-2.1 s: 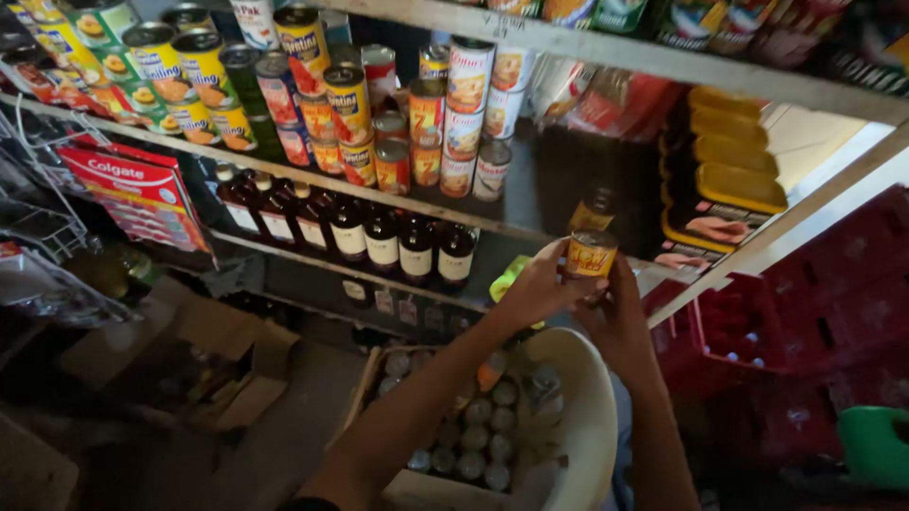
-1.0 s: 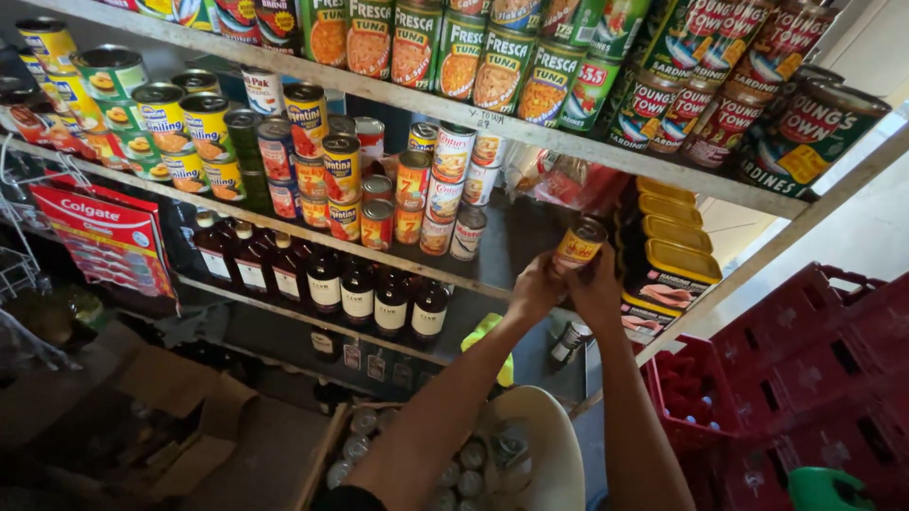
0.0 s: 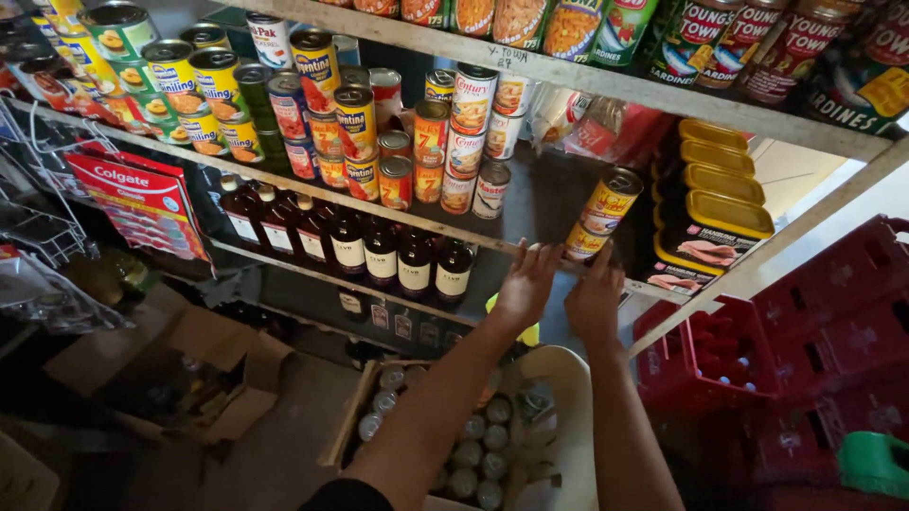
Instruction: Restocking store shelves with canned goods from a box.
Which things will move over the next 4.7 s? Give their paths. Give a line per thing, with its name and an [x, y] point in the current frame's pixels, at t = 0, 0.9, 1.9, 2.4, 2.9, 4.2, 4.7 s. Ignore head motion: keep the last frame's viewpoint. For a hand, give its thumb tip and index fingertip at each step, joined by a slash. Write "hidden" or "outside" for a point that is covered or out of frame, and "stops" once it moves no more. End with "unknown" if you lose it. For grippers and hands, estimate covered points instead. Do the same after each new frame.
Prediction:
yellow-orange labeled can: [611, 200] [611, 203] [583, 243] [580, 263] stops
yellow-orange labeled can: [584, 241] [584, 241] [535, 226] [538, 252] stops
yellow-orange labeled can: [471, 396] [471, 396] [471, 396] [471, 396] [471, 396] [492, 418] [495, 422]
left hand: [543, 284]/[557, 244] [541, 298]/[554, 250] [538, 249]/[524, 208] [533, 263]/[496, 209] [468, 463]/[468, 435] [476, 424]/[501, 433] [504, 422]/[490, 394]
right hand: [582, 282]/[609, 243] [602, 229]/[644, 204] [564, 263]/[589, 240] [561, 281]/[612, 246] [515, 441]/[516, 431] [522, 404]/[502, 391] [516, 414]/[513, 377]

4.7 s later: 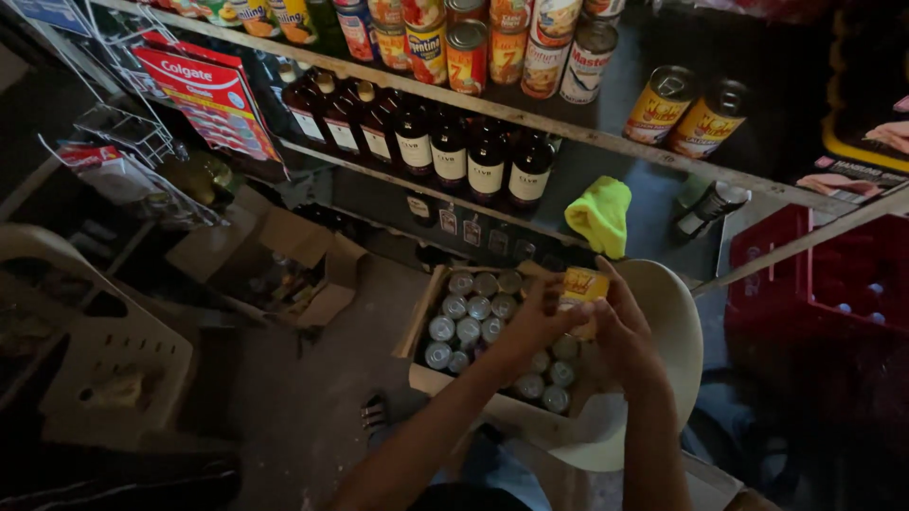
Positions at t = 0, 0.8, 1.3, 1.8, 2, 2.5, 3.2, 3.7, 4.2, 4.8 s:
yellow-orange labeled can: [581, 301] [616, 304] [627, 261] [649, 66] [632, 61] [663, 76] stops
yellow-orange labeled can: hidden hidden hidden hidden hidden hidden [579, 379] [586, 376] [568, 371] [573, 287]
left hand: [584, 306]/[568, 278] [594, 282]/[596, 258] [604, 248]/[601, 220] [616, 108]/[615, 49] [611, 91]/[604, 41] [615, 200]/[596, 155] [532, 398]/[537, 377] [543, 375]/[539, 362] [559, 346]/[568, 342] [560, 272]/[552, 251]
right hand: [599, 298]/[597, 260] [646, 296]/[642, 258] [618, 269]/[622, 258] [632, 155]/[650, 114] [628, 163]/[642, 110] [626, 274]/[619, 261] [567, 394]/[582, 368] [575, 371]/[594, 354] [586, 334]/[571, 330] [575, 312]/[567, 294]

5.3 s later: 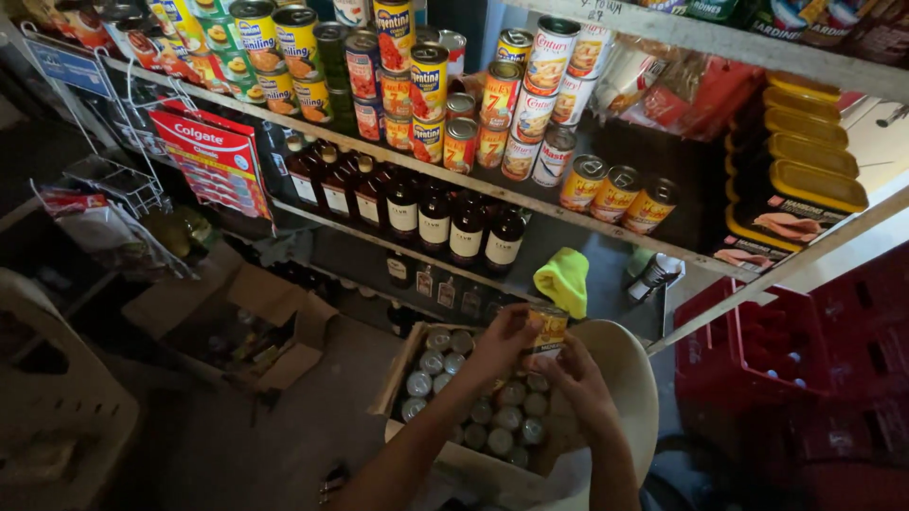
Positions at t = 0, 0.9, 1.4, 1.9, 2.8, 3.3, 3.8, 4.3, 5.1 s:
yellow-orange labeled can: [581, 183] [581, 183] [581, 183] [630, 197] [643, 201] [621, 202] [622, 208] [638, 212] hidden
yellow-orange labeled can: [543, 336] [559, 175] [573, 187] [597, 199] [607, 200] [595, 191] [588, 196] [604, 196] hidden
left hand: [535, 322]/[534, 310] [565, 192]/[547, 150] [573, 208]/[578, 162] [591, 206]/[608, 159] [623, 203]/[621, 178] [596, 207]/[615, 173] [591, 207]/[603, 183] [593, 248]/[601, 218] [495, 483]/[502, 461]
right hand: [542, 362]/[546, 332] [569, 259]/[577, 231] [626, 222]/[638, 189] [606, 218]/[628, 179] [620, 217]/[633, 166] [622, 226]/[626, 179] [622, 217]/[633, 183] [650, 252]/[659, 238] [512, 490]/[563, 455]

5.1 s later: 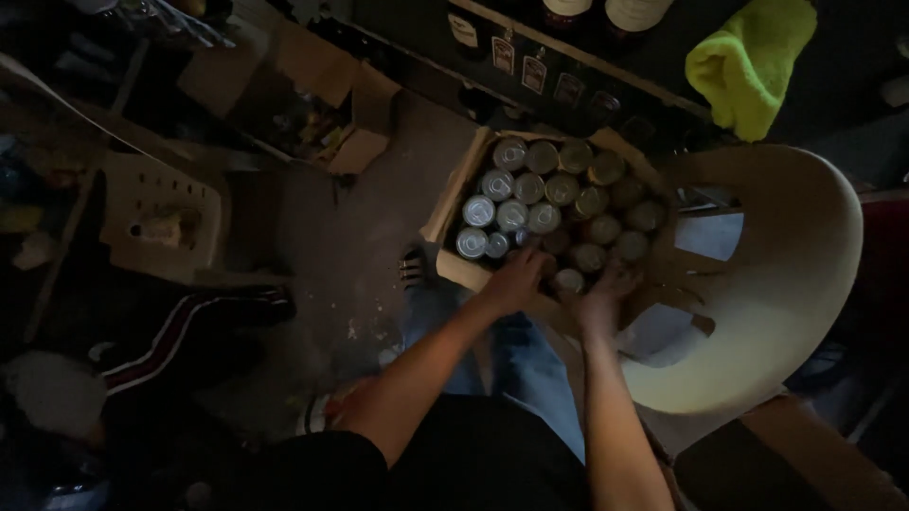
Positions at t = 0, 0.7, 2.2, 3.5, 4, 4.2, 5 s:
yellow-orange labeled can: hidden hidden [589, 256] [591, 272] [584, 264] [589, 246] outside
yellow-orange labeled can: hidden hidden hidden [542, 251] [543, 243] [547, 230] outside
left hand: [538, 279]/[550, 257] [544, 271]/[554, 251] [566, 230]/[580, 249] [534, 221]/[553, 245] [537, 208]/[574, 222] [545, 205]/[568, 206] outside
right hand: [559, 284]/[628, 257] [575, 272]/[589, 243] [623, 260]/[619, 218] [614, 236]/[602, 240] [603, 251]/[585, 234] [596, 242]/[589, 219] outside

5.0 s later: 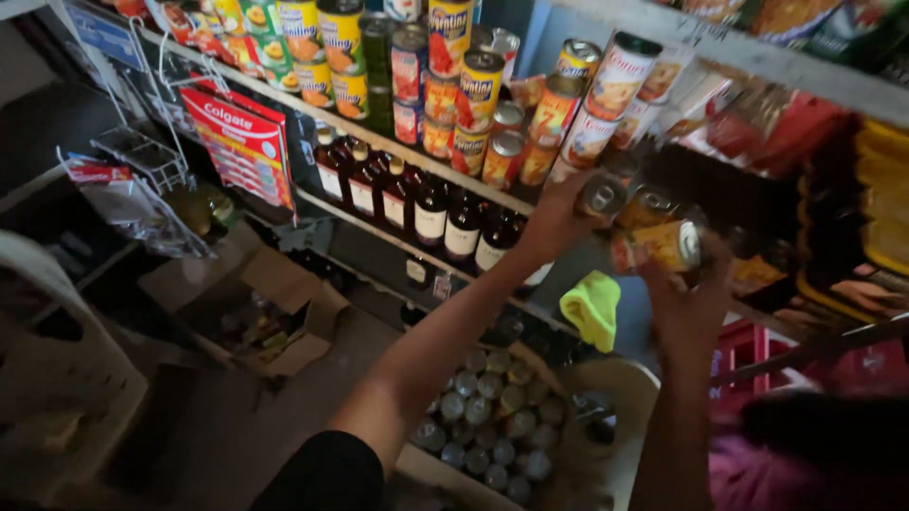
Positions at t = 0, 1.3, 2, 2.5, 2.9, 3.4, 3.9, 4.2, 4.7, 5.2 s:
yellow-orange labeled can: [656, 248] [608, 158] stops
yellow-orange labeled can: hidden hidden [534, 499] [534, 482] [527, 488] [546, 425] [681, 196] [686, 101] [640, 99] [638, 100]
left hand: [610, 224]/[605, 170] [578, 250]/[556, 201] [470, 462]/[474, 453] [491, 492]/[498, 475] [516, 465]/[528, 482] [523, 403]/[543, 414] [585, 232]/[570, 203] [602, 174]/[585, 129] [600, 196]/[577, 158] [593, 247]/[561, 195]
right hand: [640, 260]/[682, 235] [650, 235]/[692, 219] outside/[506, 496] [523, 485]/[552, 471] [555, 481]/[542, 476] [552, 436]/[544, 417] [658, 222]/[685, 203] [656, 117]/[690, 95] [625, 123]/[658, 91] [652, 261]/[680, 239]

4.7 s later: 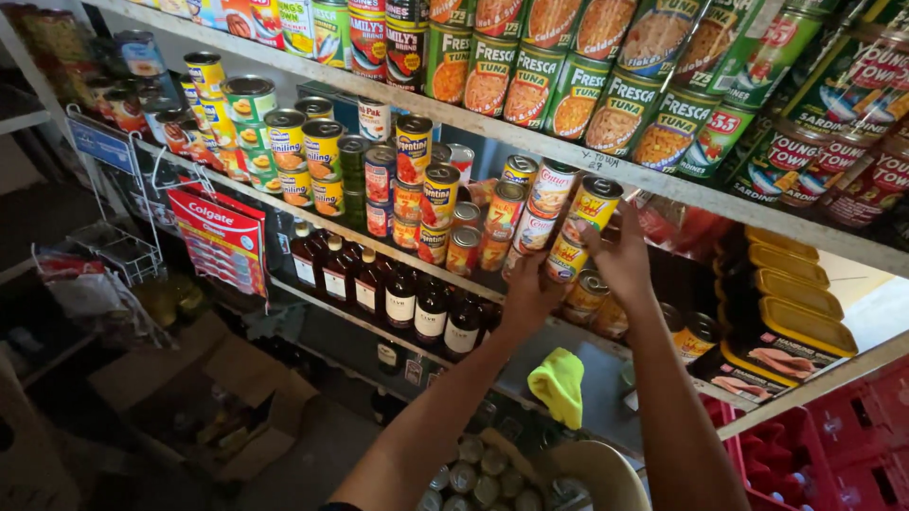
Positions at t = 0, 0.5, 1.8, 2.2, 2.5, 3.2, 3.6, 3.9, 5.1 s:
yellow-orange labeled can: hidden hidden outside outside outside [541, 462] [612, 354] [655, 270] hidden
left hand: [568, 286]/[546, 253] [566, 331]/[534, 286] outside outside outside [516, 456]/[530, 462] [538, 400]/[540, 389] [582, 362]/[592, 344] outside
right hand: [582, 227]/[605, 202] [619, 343]/[640, 323] outside outside outside [554, 465]/[540, 446] [606, 368]/[619, 346] [649, 278]/[678, 257] outside

